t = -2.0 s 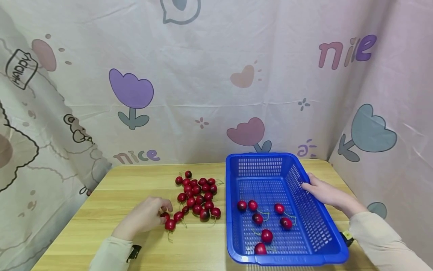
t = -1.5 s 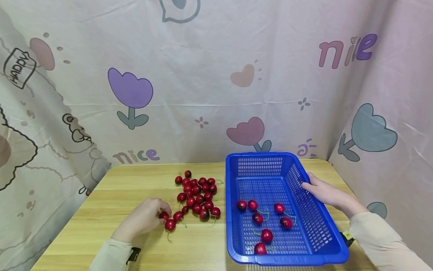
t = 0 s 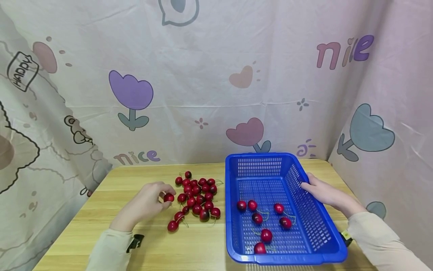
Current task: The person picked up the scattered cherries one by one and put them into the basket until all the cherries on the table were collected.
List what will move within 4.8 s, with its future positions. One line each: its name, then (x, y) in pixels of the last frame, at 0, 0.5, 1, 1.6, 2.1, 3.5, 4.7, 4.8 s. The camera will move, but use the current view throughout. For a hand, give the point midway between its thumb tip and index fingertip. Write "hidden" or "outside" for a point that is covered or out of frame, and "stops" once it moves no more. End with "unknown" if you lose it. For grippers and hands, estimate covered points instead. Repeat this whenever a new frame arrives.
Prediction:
red cherry: (168, 198) (182, 190) (214, 184) (243, 201) (244, 221) (243, 229) stops
red cherry: (173, 226) (173, 226) (173, 226) (173, 226) (173, 226) (173, 226) (178, 216) (178, 215)
left hand: (167, 202) (181, 192) (215, 189) (245, 209) (247, 215) (180, 222) (173, 224) (174, 223)

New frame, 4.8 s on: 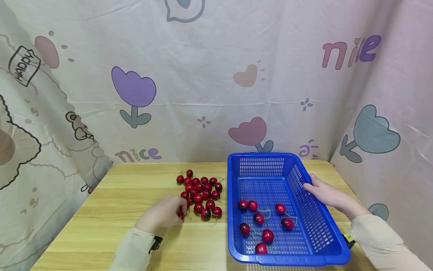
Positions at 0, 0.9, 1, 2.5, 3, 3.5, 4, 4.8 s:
red cherry: (180, 215) (190, 200) (197, 195) hidden hidden hidden (244, 178) (244, 178)
left hand: (175, 222) (189, 206) (196, 201) (247, 195) (247, 195) (245, 190) (225, 184) (185, 205)

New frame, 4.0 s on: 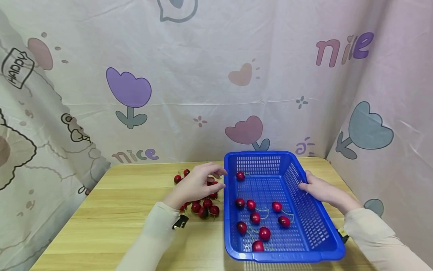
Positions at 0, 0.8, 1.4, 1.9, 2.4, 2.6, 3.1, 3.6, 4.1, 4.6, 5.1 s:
red cherry: hidden hidden (182, 206) (189, 201) (212, 193) (227, 196) (246, 204) (253, 217) stops
left hand: (222, 183) (183, 205) (180, 213) (186, 205) (212, 198) (227, 202) (247, 210) (240, 210) (232, 210) stops

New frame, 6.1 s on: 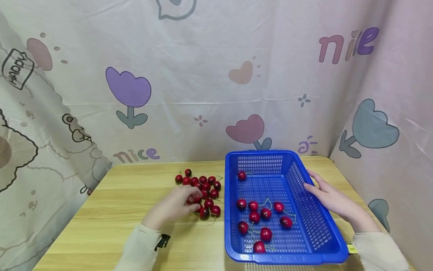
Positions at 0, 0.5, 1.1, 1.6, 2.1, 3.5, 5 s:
red cherry: (197, 207) (197, 206) (196, 204) (218, 188) (245, 185) (257, 177) (257, 177)
left hand: (195, 204) (193, 211) (192, 208) (218, 192) (245, 190) (246, 189) (181, 177)

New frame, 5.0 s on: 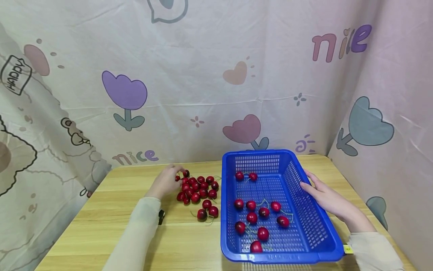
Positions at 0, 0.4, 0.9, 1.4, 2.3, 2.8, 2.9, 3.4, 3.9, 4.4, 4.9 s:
pair of red cherries: (181, 176) (181, 176) (178, 178) (187, 170) (232, 172) (244, 183) (245, 184) (251, 195) stops
left hand: (178, 178) (176, 182) (173, 185) (182, 175) (227, 179) (240, 189) (241, 190) (242, 189) (225, 183) (192, 189) (178, 197)

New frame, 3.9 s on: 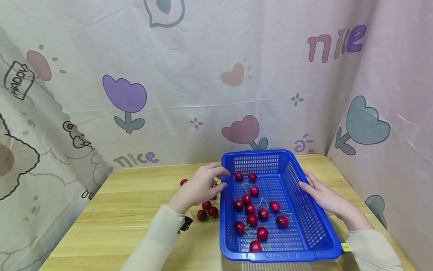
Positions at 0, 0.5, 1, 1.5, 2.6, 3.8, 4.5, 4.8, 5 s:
red cherry: (181, 197) (181, 197) (181, 197) (181, 197) (186, 190) (234, 215) (245, 239) stops
left hand: (224, 183) (191, 190) (178, 198) (177, 201) (185, 192) (233, 221) (227, 214) (214, 201) (206, 198)

